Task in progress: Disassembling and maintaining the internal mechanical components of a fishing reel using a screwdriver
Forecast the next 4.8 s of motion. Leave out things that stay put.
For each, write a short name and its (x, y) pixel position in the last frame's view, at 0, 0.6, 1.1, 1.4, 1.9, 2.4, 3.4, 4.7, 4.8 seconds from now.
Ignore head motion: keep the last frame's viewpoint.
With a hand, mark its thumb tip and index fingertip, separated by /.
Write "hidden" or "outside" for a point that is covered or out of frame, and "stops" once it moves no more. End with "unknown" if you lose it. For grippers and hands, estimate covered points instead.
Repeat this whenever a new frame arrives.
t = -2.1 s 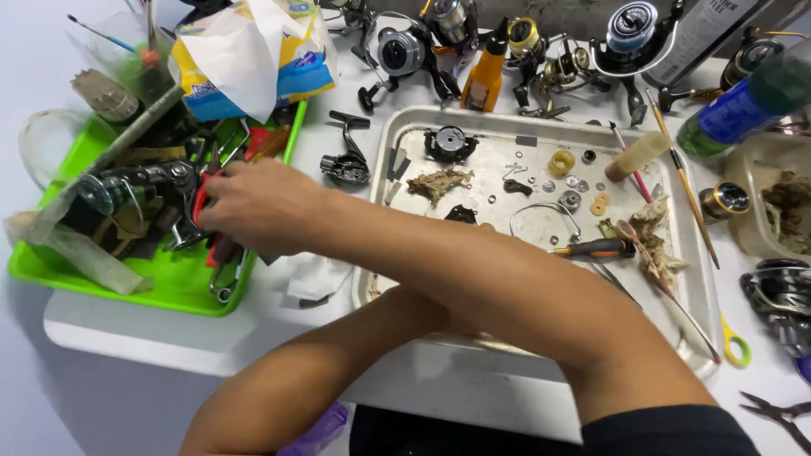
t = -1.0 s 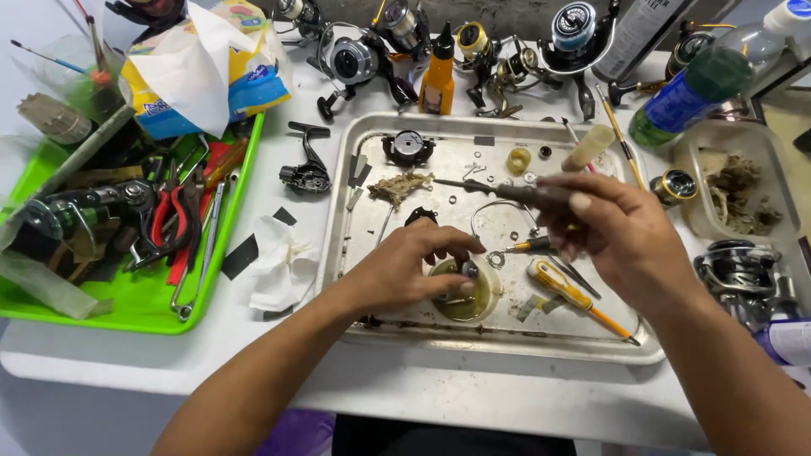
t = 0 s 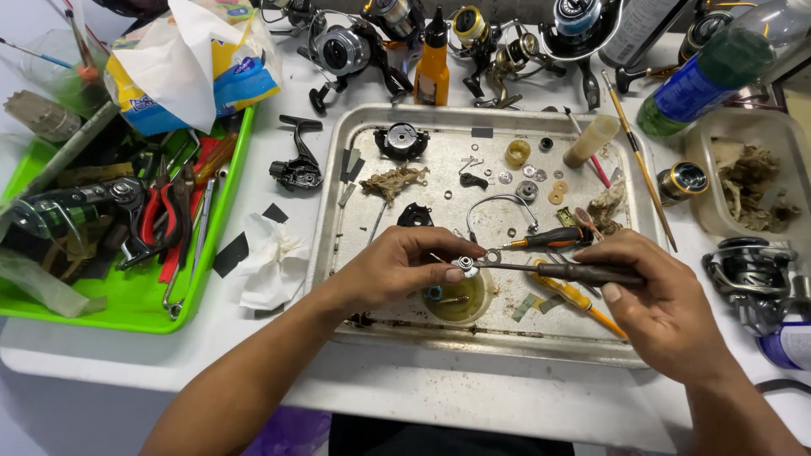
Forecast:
dark-handled flathead screwdriver: (561, 271) (534, 308) (520, 309) (524, 307) (548, 312) (531, 312) (537, 312) stops
left hand: (462, 276)/(482, 255) (473, 287)/(493, 264) (471, 275)/(474, 279) (473, 275)/(479, 272) (477, 297)/(497, 268) (482, 297)/(491, 274) (475, 296)/(490, 286) (481, 290)/(486, 283) (479, 290)/(485, 284)
right hand: (601, 286)/(580, 259) (543, 328)/(523, 290) (528, 329)/(517, 288) (534, 326)/(519, 289) (563, 330)/(543, 296) (541, 334)/(530, 294) stops

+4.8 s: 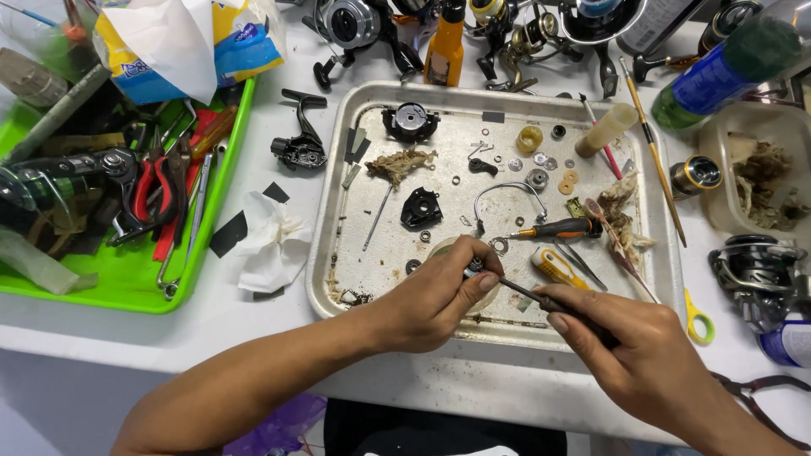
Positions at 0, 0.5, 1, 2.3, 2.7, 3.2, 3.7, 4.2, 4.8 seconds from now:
dark-handled flathead screwdriver: (551, 305) (565, 298) (565, 314) (546, 307) (558, 298) (569, 310) (557, 310) (548, 306) (565, 300)
small silver pinion gear with bearing: (475, 265) (486, 272) (482, 285) (478, 272) (484, 273) (484, 279) (480, 277) (475, 270) (485, 268)
left hand: (492, 278)/(496, 272) (493, 288)/(514, 270) (501, 306)/(498, 281) (493, 284)/(487, 276) (491, 291)/(504, 273) (497, 298)/(506, 279) (498, 295)/(498, 282) (492, 282)/(489, 275) (492, 282)/(508, 263)
right hand: (556, 326)/(541, 289) (575, 320)/(556, 284) (575, 338)/(554, 299) (552, 331)/(541, 294) (566, 321)/(550, 285) (577, 331)/(559, 292) (565, 333)/(547, 298) (554, 324)/(537, 291) (576, 321)/(556, 282)

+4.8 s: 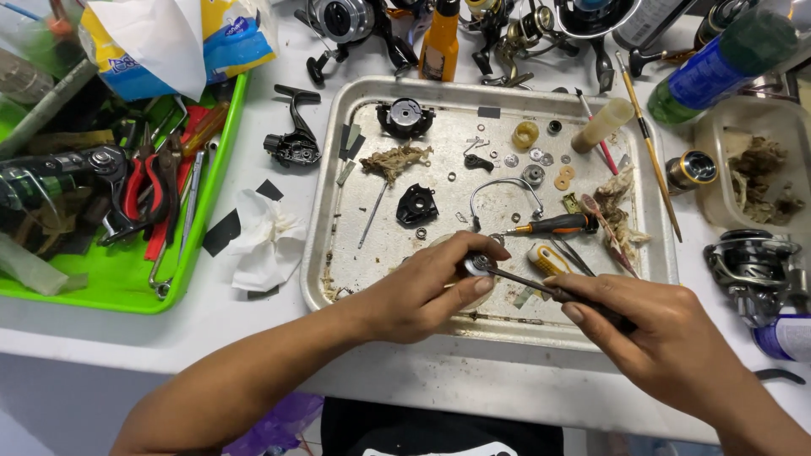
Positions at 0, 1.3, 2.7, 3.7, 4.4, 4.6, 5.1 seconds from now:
dark-handled flathead screwdriver: (560, 295) (546, 304) (541, 242) (520, 278) (517, 285) (520, 286) (531, 283)
small silver pinion gear with bearing: (479, 263) (469, 269) (479, 271) (498, 276) (495, 277) (495, 280) (502, 291)
left hand: (486, 278)/(503, 258) (482, 280)/(489, 276) (497, 289)/(492, 218) (491, 283)/(501, 265) (488, 284)/(499, 272) (490, 286)/(499, 273) (493, 288)/(506, 277)
right hand: (571, 316)/(551, 277) (551, 324)/(539, 292) (514, 266)/(504, 254) (506, 282)/(515, 265) (499, 289)/(510, 278) (503, 290)/(512, 278) (520, 296)/(525, 283)

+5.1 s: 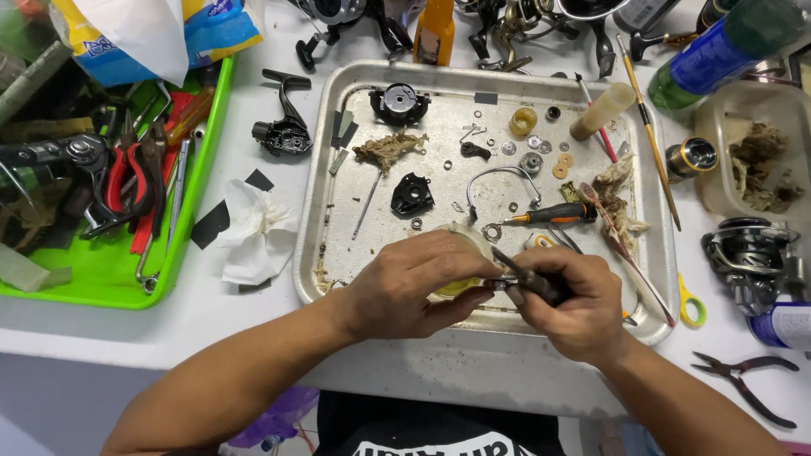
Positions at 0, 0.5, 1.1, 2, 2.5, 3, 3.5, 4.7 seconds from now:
small silver pinion gear with bearing: (498, 285) (499, 291) (502, 292) (498, 286) (500, 283) (499, 283) (495, 286) (457, 230)
left hand: (489, 283)/(502, 273) (503, 309)/(502, 275) (499, 306)/(504, 266) (498, 297)/(497, 269) (496, 294)/(505, 264) (499, 297)/(503, 264) (504, 303)/(499, 267) (473, 254)/(451, 212)
right hand: (516, 289)/(522, 277) (514, 284)/(503, 282) (518, 287)/(508, 289) (515, 283)/(502, 285) (519, 284)/(511, 285) (515, 281)/(504, 284) (512, 280)/(499, 282) (522, 271)/(517, 252)

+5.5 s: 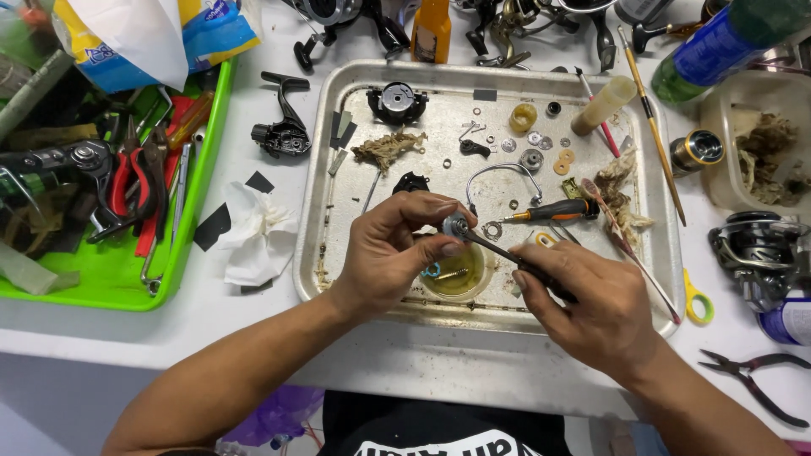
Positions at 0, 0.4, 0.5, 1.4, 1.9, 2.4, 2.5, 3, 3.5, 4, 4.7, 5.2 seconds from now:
dark-handled flathead screwdriver: (523, 265) (520, 268) (519, 268) (526, 259) (516, 261) (493, 273) (492, 272) (490, 268) (487, 276) (486, 267) (485, 283) (483, 281)
small silver pinion gear with bearing: (455, 225) (452, 224) (452, 224) (457, 224) (450, 224) (440, 236) (441, 235) (439, 234) (434, 239) (422, 231) (430, 253) (429, 261)
left hand: (459, 245)/(450, 210) (456, 245)/(445, 214) (453, 246)/(445, 217) (468, 244)/(464, 205) (454, 235)/(463, 213) (459, 246)/(458, 220) (459, 245)/(459, 218) (456, 242)/(455, 229) (450, 245)/(454, 234) (439, 229)/(461, 227) (431, 212)/(471, 248) (424, 211)/(460, 252)
right hand: (519, 271)/(513, 258) (516, 280)/(508, 259) (515, 283)/(508, 259) (522, 268)/(514, 250) (517, 273)/(505, 254) (497, 293)/(486, 261) (496, 293)/(484, 260) (493, 288)/(480, 252) (491, 293)/(477, 263) (491, 284)/(475, 253) (485, 300)/(473, 266) (483, 286)/(471, 259)

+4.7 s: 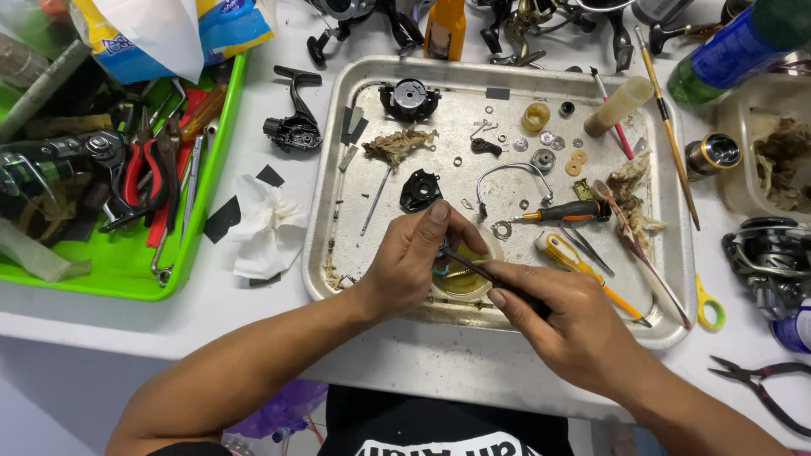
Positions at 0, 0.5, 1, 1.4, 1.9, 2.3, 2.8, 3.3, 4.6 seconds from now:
dark-handled flathead screwdriver: (495, 281) (493, 279) (502, 279) (504, 285) (504, 288) (501, 283) (503, 275) (504, 280) (508, 267)
small silver pinion gear with bearing: (441, 250) (440, 257) (436, 253) (440, 266) (440, 272) (435, 264) (433, 261) (431, 257) hidden
left hand: (444, 208)/(483, 245) (437, 207)/(471, 249) (444, 206)/(500, 246) (461, 222)/(509, 264) (463, 226)/(510, 265) (457, 213)/(509, 257) (449, 221)/(454, 244) (428, 194)/(452, 247) (464, 218)/(463, 239)
right hand: (495, 298)/(483, 264) (494, 284)/(482, 257) (502, 293)/(487, 264) (508, 298)/(495, 278) (509, 296)/(491, 280) (503, 292)/(487, 272) (505, 290)/(488, 257) (506, 294)/(490, 263) (511, 280)/(491, 251)

